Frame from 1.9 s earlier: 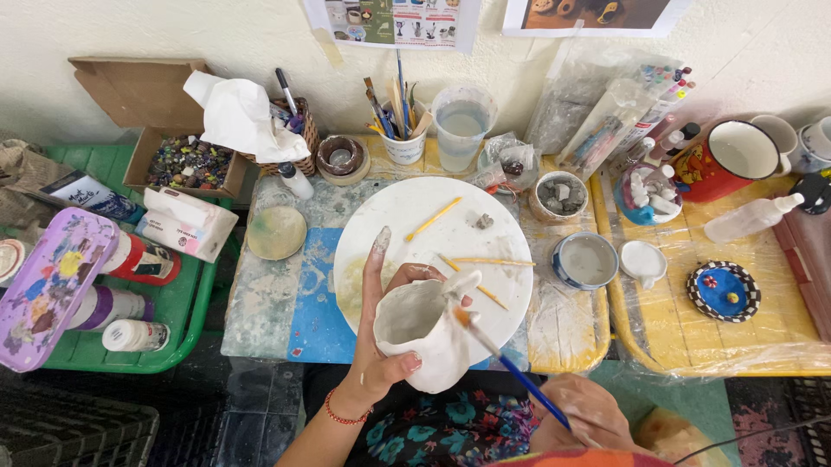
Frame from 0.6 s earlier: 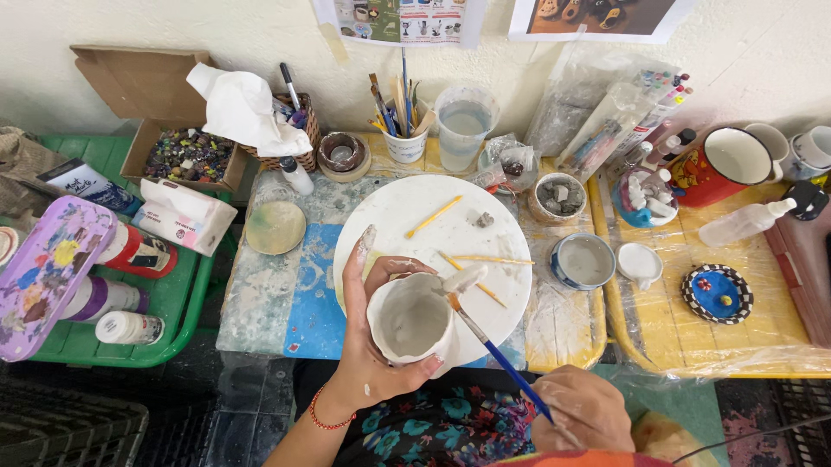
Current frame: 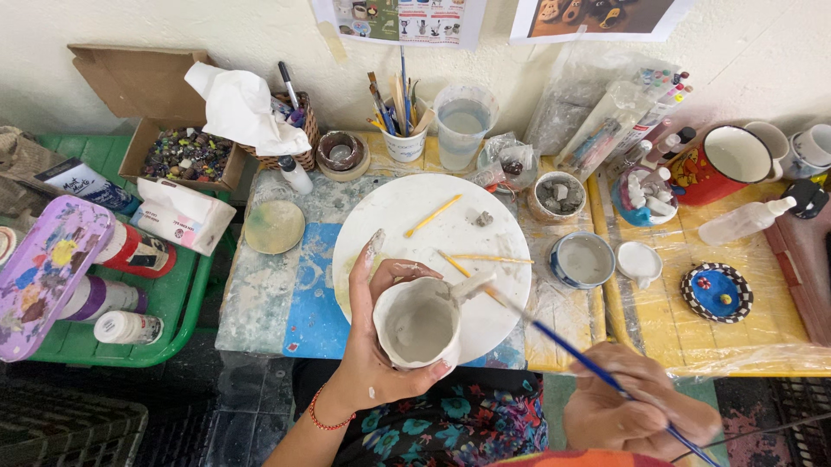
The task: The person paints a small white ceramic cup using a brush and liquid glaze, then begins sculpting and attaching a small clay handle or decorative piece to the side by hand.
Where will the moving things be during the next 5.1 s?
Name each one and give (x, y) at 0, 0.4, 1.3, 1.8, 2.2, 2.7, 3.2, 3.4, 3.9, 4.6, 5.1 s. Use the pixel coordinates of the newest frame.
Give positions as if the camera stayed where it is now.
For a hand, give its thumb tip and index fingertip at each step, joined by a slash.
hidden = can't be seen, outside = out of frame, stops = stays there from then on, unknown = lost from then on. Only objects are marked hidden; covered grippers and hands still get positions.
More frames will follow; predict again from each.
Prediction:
small white clay cup: (418, 324) (415, 328) (419, 338) (417, 341) (417, 341) (417, 342) (420, 346) (423, 348) (423, 347) (419, 344) (416, 340)
blue-handled paintbrush: (591, 366) (511, 371) (536, 380) (569, 380) (560, 359) (570, 333) (575, 333) (562, 335) (577, 329) (579, 363) (564, 355)
small white clay decorative piece: (474, 283) (467, 279) (457, 283) (453, 288) (452, 288) (454, 290) (463, 300) (468, 304) (465, 302) (461, 293) (456, 290)
left hand: (446, 363)/(372, 236) (421, 359)/(375, 232) (385, 342)/(415, 239) (379, 336)/(423, 240) (378, 336)/(423, 237) (380, 339)/(425, 235) (387, 344)/(431, 239) (391, 351)/(436, 237) (391, 346)/(434, 237) (383, 338)/(434, 245) (383, 338)/(432, 242)
right hand: (643, 418)/(638, 383) (559, 427)/(568, 408) (614, 436)/(592, 400) (631, 391)/(609, 377) (617, 371)/(598, 364) (621, 332)/(605, 339) (625, 323)/(605, 333) (609, 327)/(591, 336) (630, 324)/(610, 336) (636, 368)/(615, 361) (616, 372)/(601, 358)

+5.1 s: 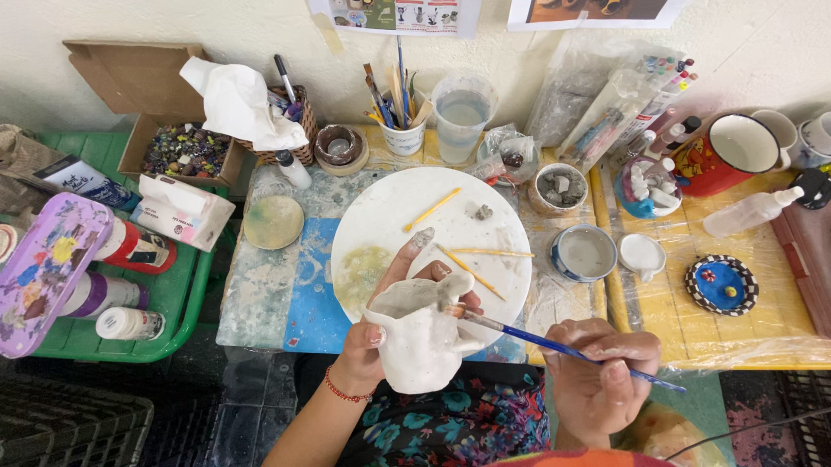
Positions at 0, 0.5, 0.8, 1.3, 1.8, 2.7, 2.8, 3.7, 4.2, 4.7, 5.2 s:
small white clay cup: (415, 335) (421, 319) (419, 306) (423, 310) (440, 325) (435, 314) (436, 314) (435, 319) (427, 324) (419, 325) (409, 321)
blue-handled paintbrush: (565, 349) (529, 362) (584, 335) (438, 272) stops
small white clay decorative piece: (456, 284) (458, 263) (463, 258) (485, 294) (497, 308) (485, 289) (487, 290) (489, 296) (477, 307) (467, 316) (458, 318)
left hand: (381, 332)/(432, 236) (414, 340)/(388, 226) (461, 333)/(401, 257) (444, 359)/(437, 322) (459, 365)/(434, 286) (453, 356)/(400, 248) (459, 355)/(400, 249) (461, 356)/(398, 264) (449, 358)/(393, 267) (444, 353)/(375, 278) (436, 343)/(370, 284)
right hand: (619, 365)/(604, 352) (583, 428)/(586, 398) (614, 356)/(609, 343) (467, 320)/(475, 270) (489, 327)/(497, 293) (481, 303)/(493, 280) (487, 302)/(495, 281) (476, 301)/(478, 291) (463, 314)/(468, 305) (465, 325)/(462, 308) (450, 328)/(451, 307)

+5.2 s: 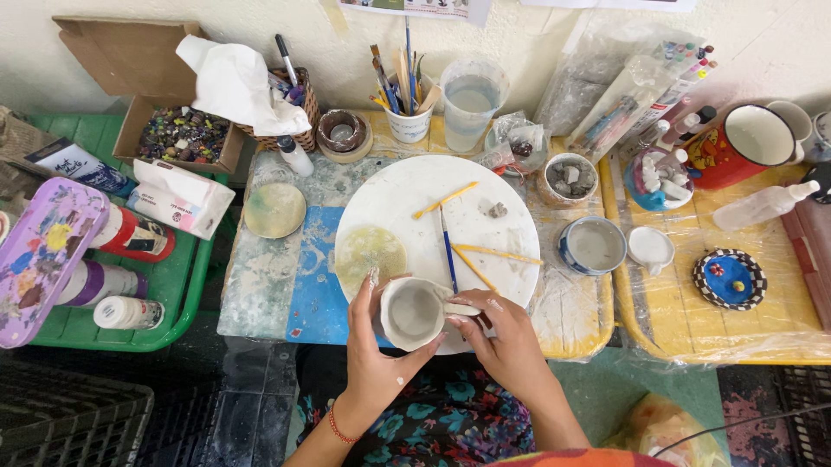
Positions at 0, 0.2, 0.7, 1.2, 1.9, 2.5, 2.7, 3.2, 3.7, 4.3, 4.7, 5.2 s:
small white clay cup: (413, 313) (411, 311) (407, 309) (388, 354) (386, 348) (401, 346) (404, 343) (410, 335) (407, 337) (402, 337) (421, 328) (432, 313)
small white clay decorative piece: (462, 309) (460, 307) (475, 298) (476, 303) (451, 342) (462, 332) (463, 327) (468, 315) (467, 323) (466, 326) (508, 307) (487, 354)
left hand: (439, 335)/(372, 275) (438, 334)/(375, 277) (431, 343)/(374, 264) (349, 356)/(429, 270) (376, 297)/(449, 271) (369, 283)/(454, 263) (369, 285)/(457, 265) (366, 286)/(454, 270) (366, 295)/(451, 278) (369, 306)/(451, 277) (385, 331)/(412, 233) (440, 340)/(372, 246)
right hand: (455, 319)/(455, 298) (455, 315)/(458, 297) (479, 300)/(471, 292) (488, 304)/(486, 288) (456, 342)/(461, 321) (476, 326)/(468, 315) (478, 320)/(472, 310) (480, 315)/(476, 299) (476, 324)/(477, 306) (473, 329)/(477, 313) (513, 311)/(523, 293) (496, 357)/(509, 341)

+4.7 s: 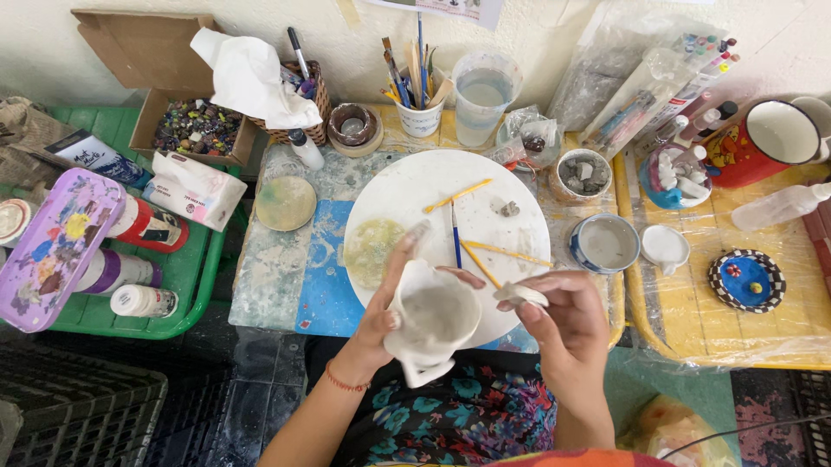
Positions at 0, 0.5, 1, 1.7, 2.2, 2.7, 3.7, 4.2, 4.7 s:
small white clay cup: (432, 318) (445, 303) (430, 298) (426, 298) (436, 306) (425, 279) (411, 279) stops
small white clay decorative piece: (522, 294) (499, 342) (527, 293) (527, 256) (515, 255) stops
small gray clay lump: (509, 209) (509, 209) (509, 209) (509, 209) (509, 209) (517, 218) (529, 257) (519, 303) (528, 302)
left hand: (397, 319)/(426, 225) (452, 330)/(386, 236) (401, 286)/(398, 238) (438, 317)/(396, 234) (449, 352)/(405, 234) (436, 317)/(378, 219) (412, 322)/(347, 215) (504, 319)/(440, 248) (519, 317)/(467, 246)
right hand: (525, 306)/(535, 288) (507, 351)/(520, 336) (537, 305)/(547, 294) (525, 262)/(532, 252) (523, 225)/(533, 206) (510, 227)/(517, 210) (537, 267)/(542, 258) (521, 314)/(534, 300) (523, 310)/(537, 300)

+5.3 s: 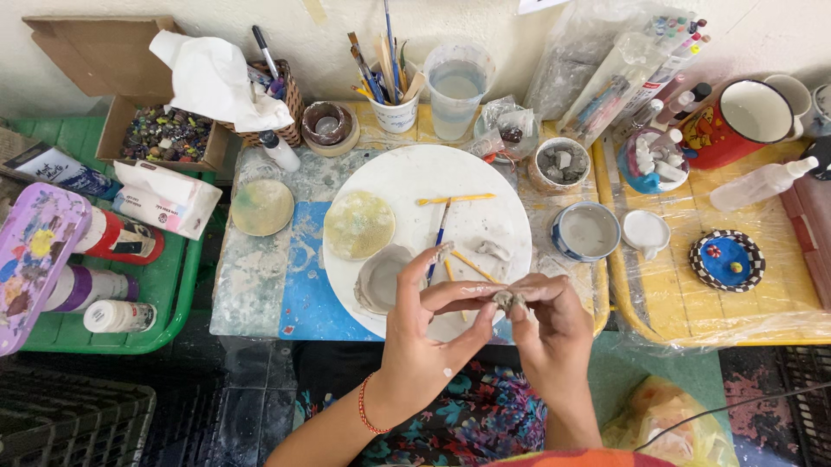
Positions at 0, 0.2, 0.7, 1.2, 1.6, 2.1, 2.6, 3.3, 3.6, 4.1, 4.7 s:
small gray clay lump: (505, 301) (495, 278) (464, 196) (468, 184) stops
small gray clay bit: hidden (515, 285) (600, 228) (587, 228) (517, 291) (472, 300) stops
left hand: (492, 312)/(445, 248) (482, 293)/(434, 231) (492, 247)/(487, 175) (544, 272)/(545, 211) (443, 249)/(488, 200) (374, 369)/(387, 284) (452, 344)/(474, 383) (450, 318)/(460, 365) (452, 320)/(459, 365) (457, 320)/(460, 365) (452, 320)/(465, 362)
right hand: (515, 306)/(521, 298) (520, 292)/(522, 277) (594, 232)/(606, 226) (590, 234)/(595, 225) (518, 309)/(524, 284) (489, 315)/(506, 299) (481, 302)/(494, 280) (481, 299)/(488, 280) (493, 298)/(495, 270) (473, 297)/(483, 280) (480, 299)/(488, 277)

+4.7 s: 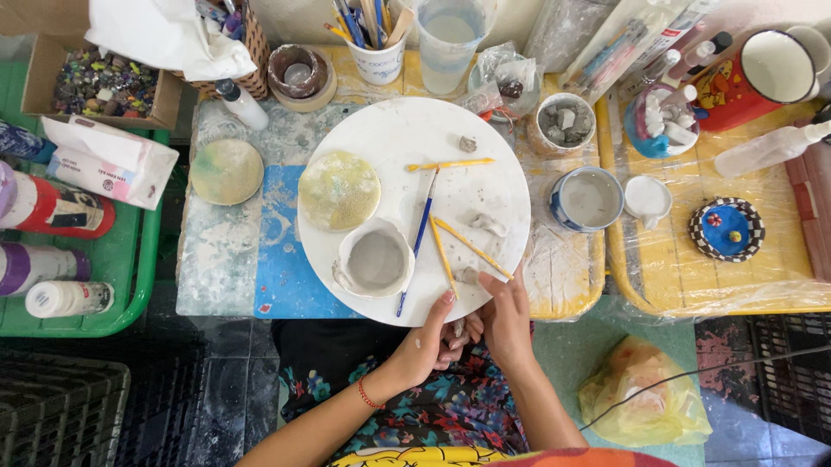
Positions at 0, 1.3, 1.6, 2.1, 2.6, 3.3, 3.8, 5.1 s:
right hand: (480, 274)/(488, 248) (460, 269)/(542, 227) (470, 269)/(540, 227) (482, 273)/(480, 253) (477, 273)/(471, 260) (475, 275)/(469, 267) (496, 274)/(479, 260) (481, 270)/(474, 259)

